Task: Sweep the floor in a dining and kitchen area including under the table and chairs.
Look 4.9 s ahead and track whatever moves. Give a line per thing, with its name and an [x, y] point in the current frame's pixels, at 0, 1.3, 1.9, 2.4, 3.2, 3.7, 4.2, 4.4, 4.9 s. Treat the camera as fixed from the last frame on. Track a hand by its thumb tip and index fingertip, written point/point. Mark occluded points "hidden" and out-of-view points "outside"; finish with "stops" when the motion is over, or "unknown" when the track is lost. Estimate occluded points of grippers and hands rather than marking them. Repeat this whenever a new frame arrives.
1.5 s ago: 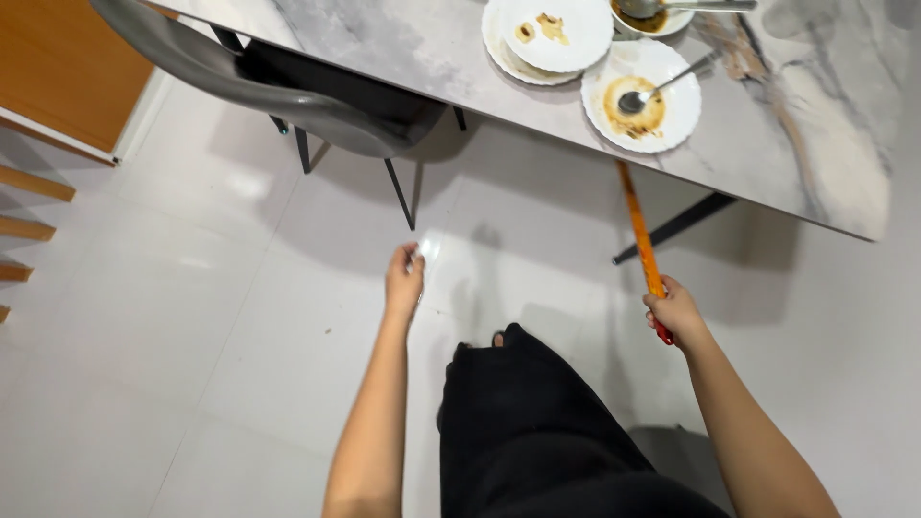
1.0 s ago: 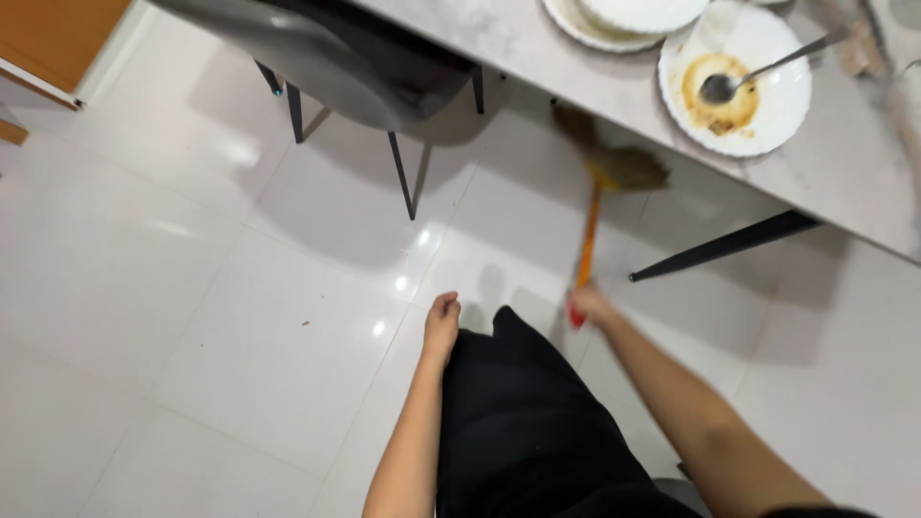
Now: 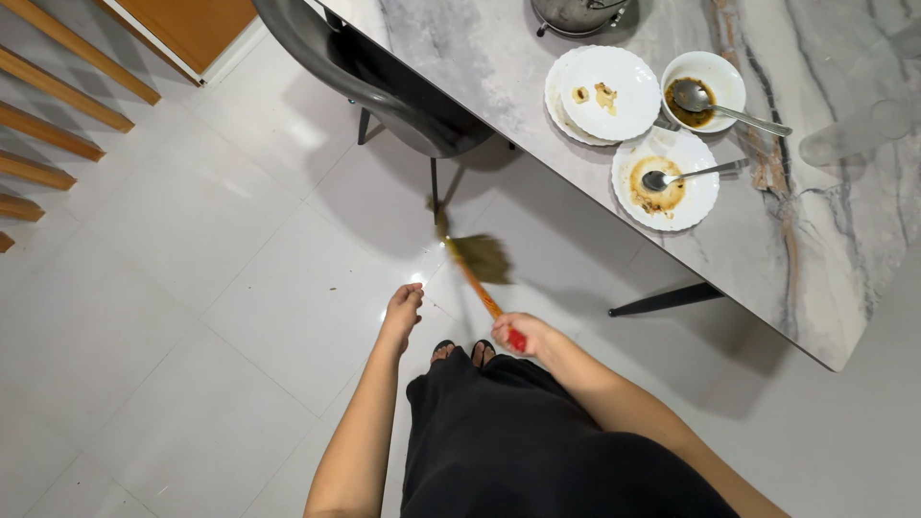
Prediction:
grass broom with orange handle: [466, 270] [457, 235] [480, 295] [500, 363] [499, 401] [443, 318] [391, 311] [381, 311] [370, 332]
gray dining chair with black legs: [389, 94] [334, 57] [325, 100] [347, 201] [376, 318] [433, 340] [526, 365] [531, 374] [543, 399]
left hand: [420, 291]/[423, 287] [342, 64]/[354, 100] [327, 134]/[338, 145] [355, 260]/[367, 263] [265, 296]/[278, 299] [386, 360]/[395, 350] [485, 425]/[489, 450] [483, 456]/[493, 468] [465, 515]/[495, 471]
right hand: [494, 325]/[501, 327] [455, 333]/[461, 324] [456, 368]/[456, 373] [468, 451]/[473, 446] outside/[464, 495] [398, 472]/[436, 421] [372, 480]/[405, 424] [367, 488]/[395, 429] outside/[388, 466]

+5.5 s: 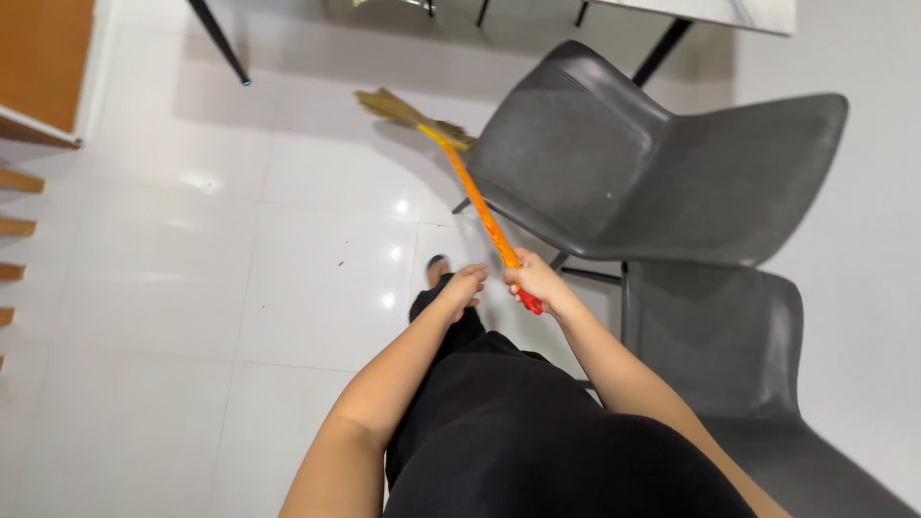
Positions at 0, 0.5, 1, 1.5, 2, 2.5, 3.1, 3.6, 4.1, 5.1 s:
grass broom with orange handle: [469, 184] [386, 230] [312, 153] [476, 41] [486, 20] [474, 87] [374, 70] outside [373, 84] [373, 65]
left hand: [485, 272]/[488, 265] [328, 268]/[339, 265] [327, 213]/[338, 211] [337, 168]/[347, 170] [362, 131]/[370, 129] [353, 146]/[360, 145] [343, 153]/[352, 152] [338, 155]/[345, 153] [324, 133]/[333, 131] [306, 142]/[316, 140]
right hand: [504, 275]/[495, 257] [390, 283]/[391, 285] [423, 226]/[406, 207] [475, 121]/[478, 113] [475, 76]/[481, 69] [457, 151]/[474, 141] [436, 154]/[439, 130] [394, 43]/[397, 43] [417, 145]/[418, 144] [449, 120]/[449, 124]

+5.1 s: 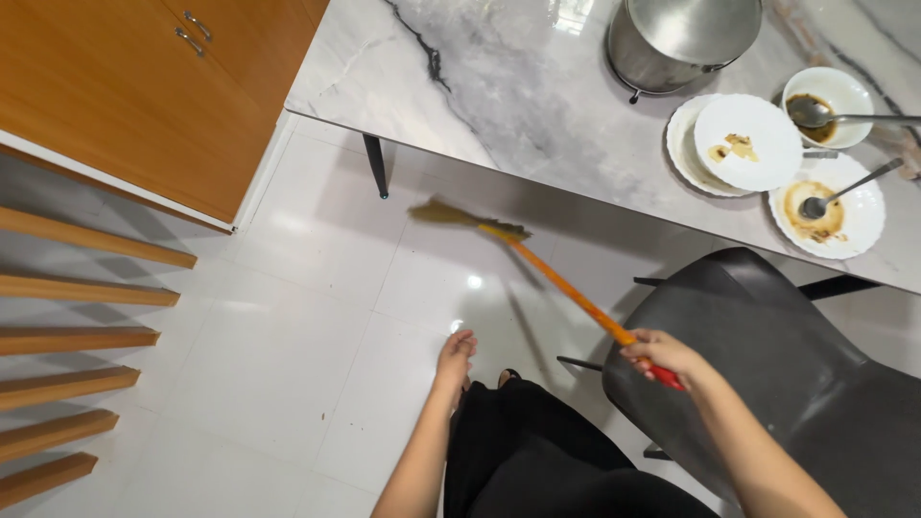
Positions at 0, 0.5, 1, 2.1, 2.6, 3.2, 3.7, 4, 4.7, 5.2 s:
grass broom with orange handle: [544, 269] [541, 250] [463, 330] [274, 230] [174, 15] outside outside outside outside outside
left hand: [467, 344]/[473, 334] [413, 391]/[418, 377] [402, 392]/[408, 377] [242, 275]/[258, 267] [196, 99]/[213, 101] outside outside outside outside outside
right hand: [623, 353]/[618, 350] [525, 299]/[528, 304] [581, 347]/[567, 354] [355, 234]/[348, 245] [215, 36]/[212, 52] outside outside outside outside outside

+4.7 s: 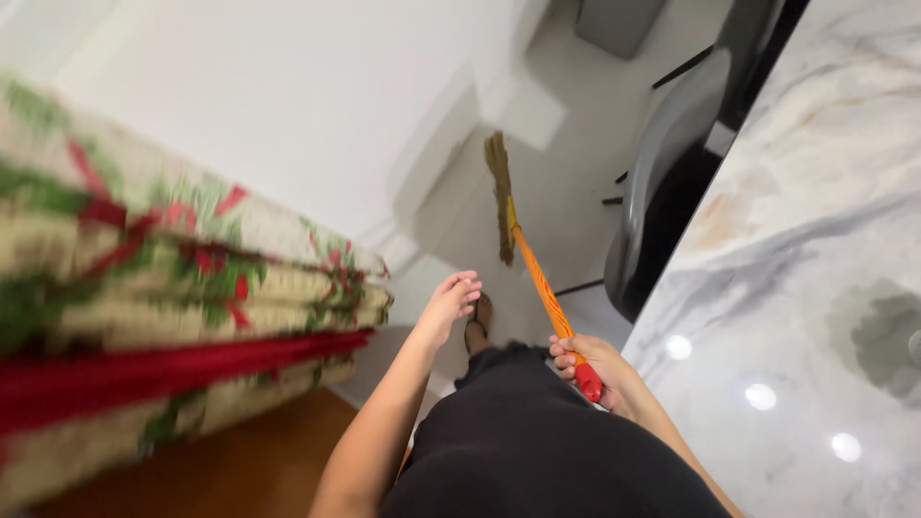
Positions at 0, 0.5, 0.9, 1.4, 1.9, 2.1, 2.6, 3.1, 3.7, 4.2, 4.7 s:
grass broom with orange handle: [531, 265] [504, 117] [503, 11] outside outside outside outside outside outside [597, 18] [624, 29]
left hand: [467, 283]/[476, 279] [441, 139]/[452, 143] [450, 26]/[462, 36] outside outside outside outside outside outside/[519, 1] outside outside
right hand: [564, 343]/[555, 339] [535, 154]/[519, 166] [517, 48]/[507, 63] outside outside outside/[572, 0] outside outside/[565, 7] [626, 66]/[631, 68] [617, 64]/[615, 64] [639, 46]/[631, 45]

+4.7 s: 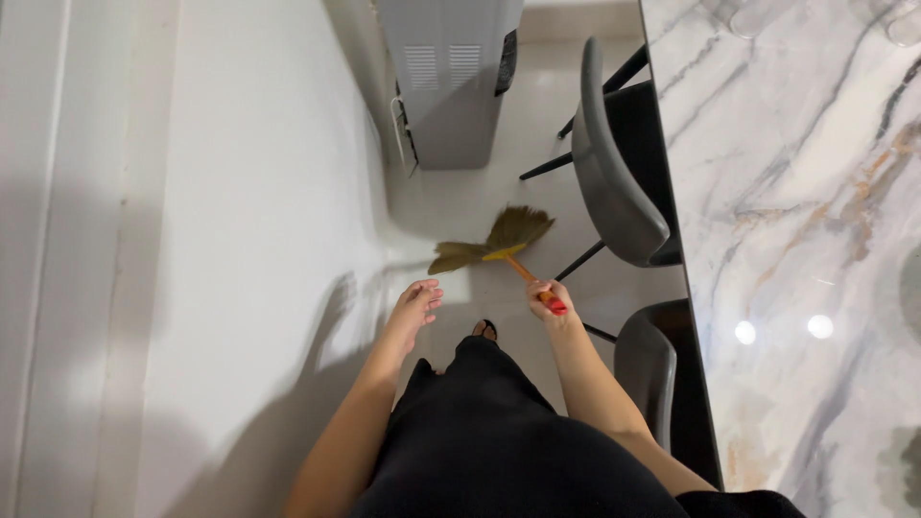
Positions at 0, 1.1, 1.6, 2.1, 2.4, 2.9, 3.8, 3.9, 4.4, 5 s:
grass broom with orange handle: [517, 266] [539, 177] [548, 67] [525, 125] [535, 137] [533, 177] [532, 269] [524, 269] [534, 175] [537, 222]
gray dining chair with black legs: [622, 165] [611, 173] [632, 154] [644, 131] [644, 131] [644, 139] [639, 131] [627, 136] [626, 145] [602, 143]
left hand: [431, 291]/[437, 286] [607, 127]/[603, 141] [628, 108]/[614, 118] [604, 71]/[604, 74] [625, 86]/[633, 80] [608, 156]/[647, 134] [591, 154]/[642, 131] [592, 159]/[641, 146] [588, 166]/[653, 164] [561, 157]/[604, 163]
right hand: [544, 281]/[535, 279] [521, 230]/[519, 227] [529, 136]/[524, 138] [492, 132]/[492, 136] [546, 154]/[544, 154] [533, 218]/[528, 216] [512, 281]/[507, 281] [499, 270]/[495, 272] [483, 215]/[475, 214] [517, 243]/[517, 230]

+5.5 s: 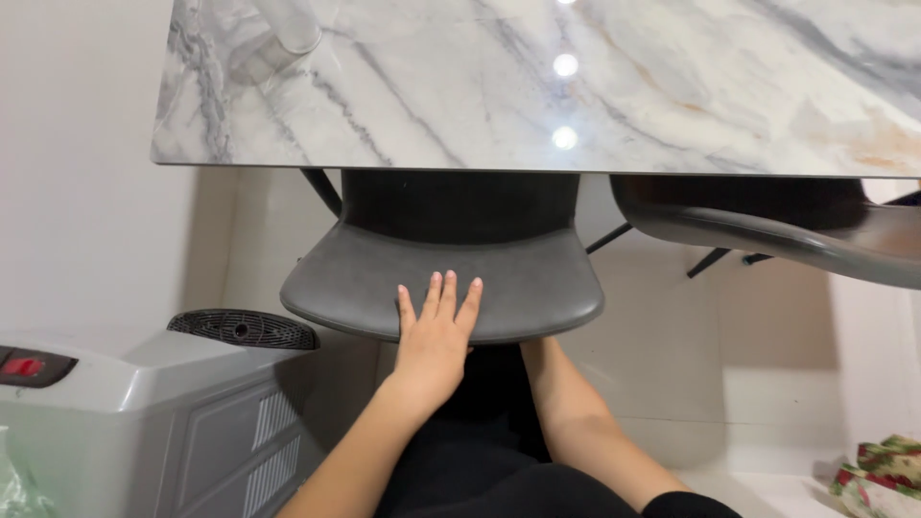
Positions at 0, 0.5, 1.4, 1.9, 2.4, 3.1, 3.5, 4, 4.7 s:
grass broom with orange handle: [522, 307] [545, 309] [601, 368] [616, 279] [626, 306] [568, 376] [577, 355] [576, 326] [672, 362]
gray dining chair with black legs: [446, 266] [445, 249] [441, 215] [441, 233] [443, 228] [440, 202] [437, 204] [428, 209] [436, 210]
left hand: [463, 343]/[474, 280] [465, 318]/[475, 253] [459, 268]/[470, 209] [461, 285]/[471, 227] [459, 278]/[473, 219] [464, 245]/[475, 192] [467, 242]/[479, 195] [457, 236]/[470, 194] [580, 255]/[589, 180]
right hand: [514, 289]/[503, 293] [580, 369]/[569, 374] [632, 498]/[637, 456] [663, 349]/[653, 338] [672, 409]/[664, 376] [618, 424]/[612, 427] [644, 446]/[631, 450] [629, 363]/[618, 366] [699, 460]/[687, 440]

